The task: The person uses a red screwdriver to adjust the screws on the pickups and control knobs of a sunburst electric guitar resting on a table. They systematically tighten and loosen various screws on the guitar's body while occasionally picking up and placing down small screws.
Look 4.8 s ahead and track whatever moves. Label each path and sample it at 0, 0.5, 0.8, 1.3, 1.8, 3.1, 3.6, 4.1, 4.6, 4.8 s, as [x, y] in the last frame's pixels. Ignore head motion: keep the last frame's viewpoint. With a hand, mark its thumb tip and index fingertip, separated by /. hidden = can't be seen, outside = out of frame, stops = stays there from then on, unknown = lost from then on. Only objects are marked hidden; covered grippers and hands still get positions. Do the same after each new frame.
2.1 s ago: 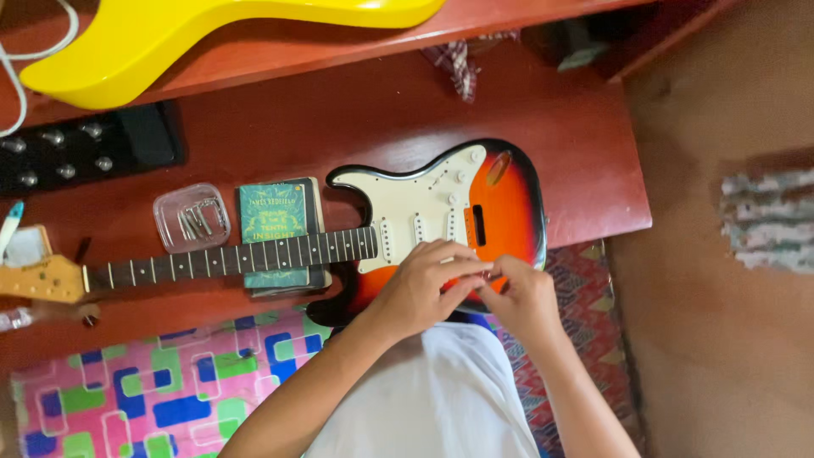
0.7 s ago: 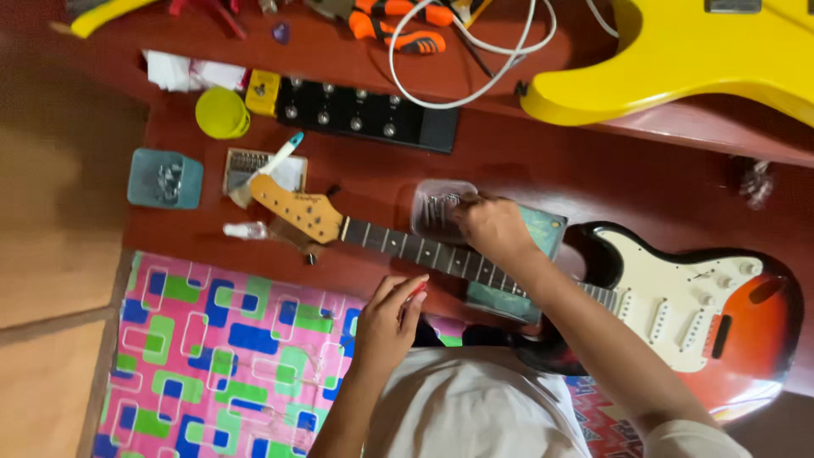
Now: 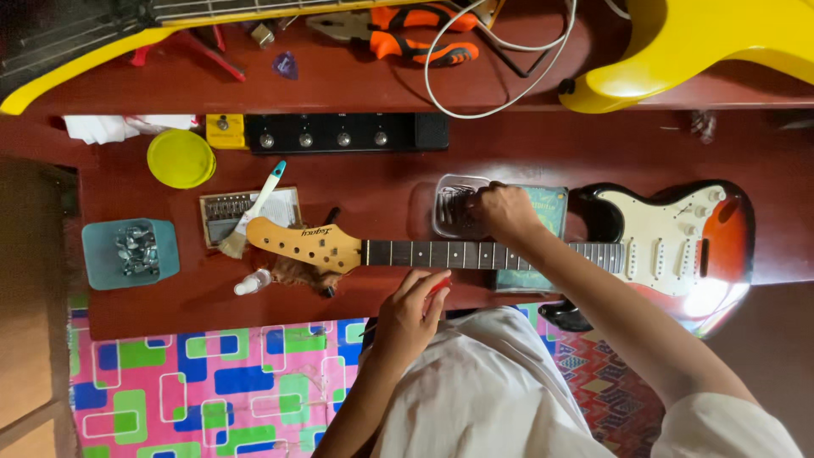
red-handled screwdriver: [436, 290] [429, 304] [455, 304] [509, 287] [653, 300] [636, 267] [658, 265] [743, 241] [769, 211] [734, 205]
left hand: [445, 290]/[450, 273] [438, 308]/[442, 289] [463, 308]/[470, 292] [515, 292]/[522, 276] [659, 295]/[671, 287] [642, 266]/[646, 256] [669, 266]/[667, 248] [763, 252]/[755, 236] [674, 205]/[680, 188] [650, 201]/[654, 194]
right hand: [477, 210]/[487, 211] [471, 197]/[476, 199] [471, 203]/[475, 207] [467, 202]/[462, 203] [644, 299]/[642, 283] [648, 203]/[649, 200] [648, 204]/[645, 199] [748, 278]/[729, 240] [768, 214]/[751, 212] [735, 206]/[723, 208]

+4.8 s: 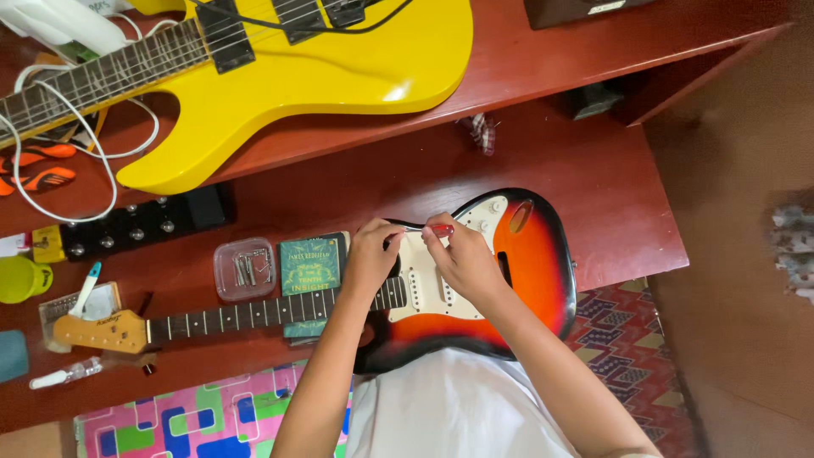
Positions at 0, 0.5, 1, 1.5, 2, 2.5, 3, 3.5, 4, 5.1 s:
red-handled screwdriver: [435, 230] [429, 228] [416, 228] [408, 224] [400, 225] [395, 227] [405, 224] [413, 221] [403, 217] [166, 318]
left hand: [400, 235]/[404, 228] [399, 234]/[400, 232] [398, 236]/[401, 234] [369, 228]/[380, 207] [399, 236]/[405, 217] [409, 227]/[393, 213] [423, 227]/[408, 215] [424, 222]/[417, 211] [413, 218]/[410, 202] [170, 319]/[175, 301]
right hand: [430, 232]/[430, 235] [423, 230]/[421, 231] [407, 228]/[414, 234] [397, 226]/[408, 232] [406, 235]/[405, 239] [404, 232]/[410, 234] [412, 223]/[420, 226] [405, 226]/[398, 213] [408, 232]/[410, 222] [254, 263]/[259, 259]

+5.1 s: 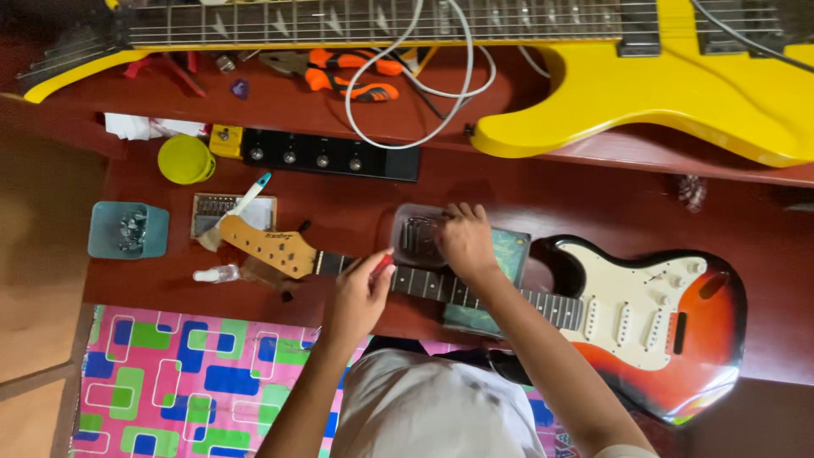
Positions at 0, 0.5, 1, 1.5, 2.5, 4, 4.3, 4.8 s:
red-handled screwdriver: [383, 265] [403, 281] [408, 276] [527, 354] [584, 362] [536, 311] [511, 317] [619, 376]
left hand: [390, 268]/[393, 250] [405, 296]/[413, 268] [419, 283]/[423, 258] [544, 357]/[561, 363] [571, 359]/[596, 345] [557, 310]/[555, 310] [514, 277]/[515, 275] [424, 242]/[424, 242]
right hand: [437, 232]/[442, 230] [442, 231]/[441, 232] [430, 246]/[447, 222] [537, 368]/[536, 359] [639, 378]/[643, 373] [538, 371]/[538, 339] [523, 361]/[511, 345] [576, 363]/[583, 362]

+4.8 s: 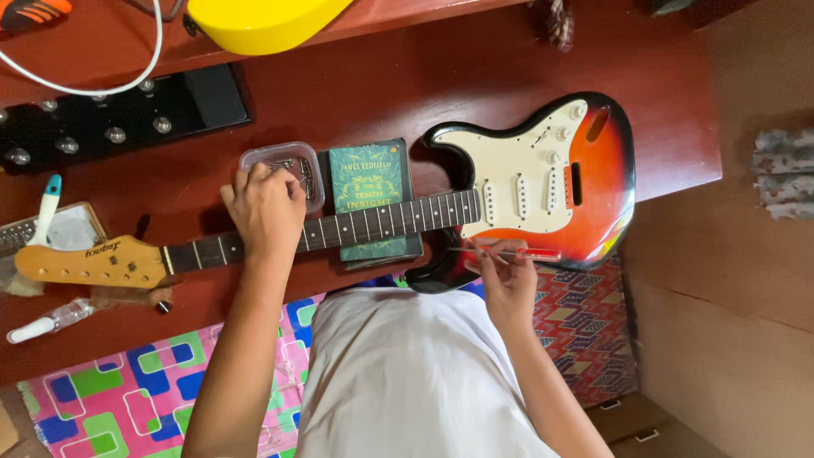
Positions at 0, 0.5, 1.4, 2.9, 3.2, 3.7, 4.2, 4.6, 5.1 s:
red-handled screwdriver: [524, 253] [559, 245] [557, 180] [544, 168] [581, 159] [556, 218] [549, 228] [551, 232] [549, 224]
left hand: [291, 187]/[290, 188] [295, 186]/[291, 181] [484, 198]/[487, 183] [562, 175]/[574, 159] [526, 175]/[529, 145] [485, 226]/[492, 219] [486, 227]/[494, 217] [546, 234]/[553, 214] [567, 236]/[573, 221]
right hand: [482, 256]/[488, 252] [524, 240]/[543, 233] [547, 175]/[534, 180] [534, 177]/[537, 183] [570, 162]/[574, 152] [549, 219]/[551, 207] [535, 232]/[545, 222] [528, 233]/[541, 232] [536, 234]/[546, 221]

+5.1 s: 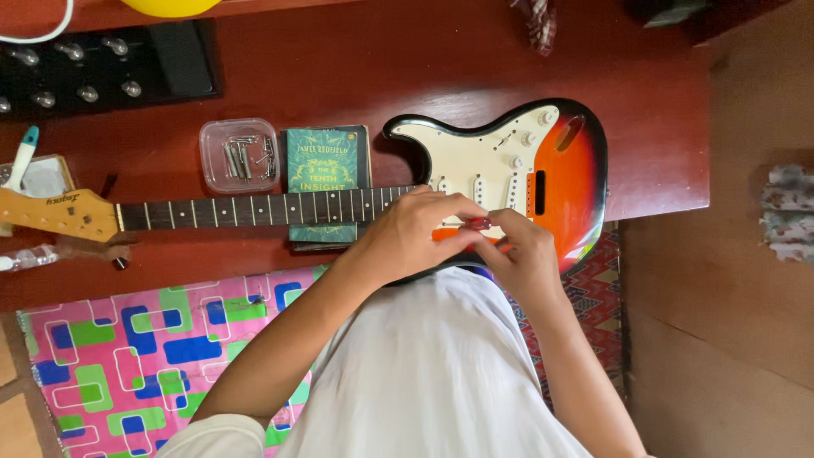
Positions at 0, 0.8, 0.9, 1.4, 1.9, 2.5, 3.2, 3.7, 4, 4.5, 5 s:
red-handled screwdriver: [474, 224] [467, 248] [466, 250] [464, 240] [477, 234] [478, 235] [475, 239] [482, 240] [480, 237] [475, 239] [477, 243]
left hand: [479, 236]/[485, 221] [431, 207]/[432, 173] [437, 207]/[441, 173] [440, 208]/[442, 174] [438, 210]/[440, 176] [420, 198]/[437, 179] [431, 196]/[437, 179] stops
right hand: [469, 234]/[482, 222] [489, 275]/[481, 264] [492, 269]/[488, 258] [486, 263]/[477, 250] [484, 246]/[497, 239] [482, 243]/[501, 240] [473, 242]/[495, 237] [491, 249]/[496, 243] [488, 231]/[505, 228] [477, 238]/[508, 243] [482, 249]/[494, 244]

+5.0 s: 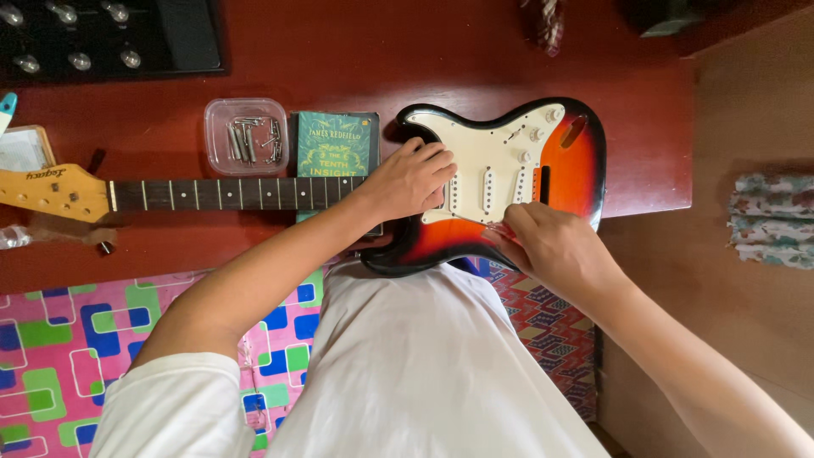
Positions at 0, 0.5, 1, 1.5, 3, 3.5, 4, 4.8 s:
red-handled screwdriver: [495, 229] [502, 229] [504, 227] [506, 225] [502, 162] [599, 217] [552, 226] [548, 225]
left hand: [439, 184]/[447, 174] [434, 183]/[445, 174] [431, 173]/[444, 169] [431, 164]/[443, 166] [428, 171]/[445, 164] [468, 195]/[487, 172] [476, 203]/[490, 168] [483, 203]/[491, 168]
right hand: [501, 235]/[512, 230] [497, 237]/[498, 226] [493, 235]/[503, 226] [497, 228]/[509, 222] [483, 154]/[506, 169] [599, 222]/[592, 208] [550, 226]/[544, 217] [545, 227]/[542, 218]

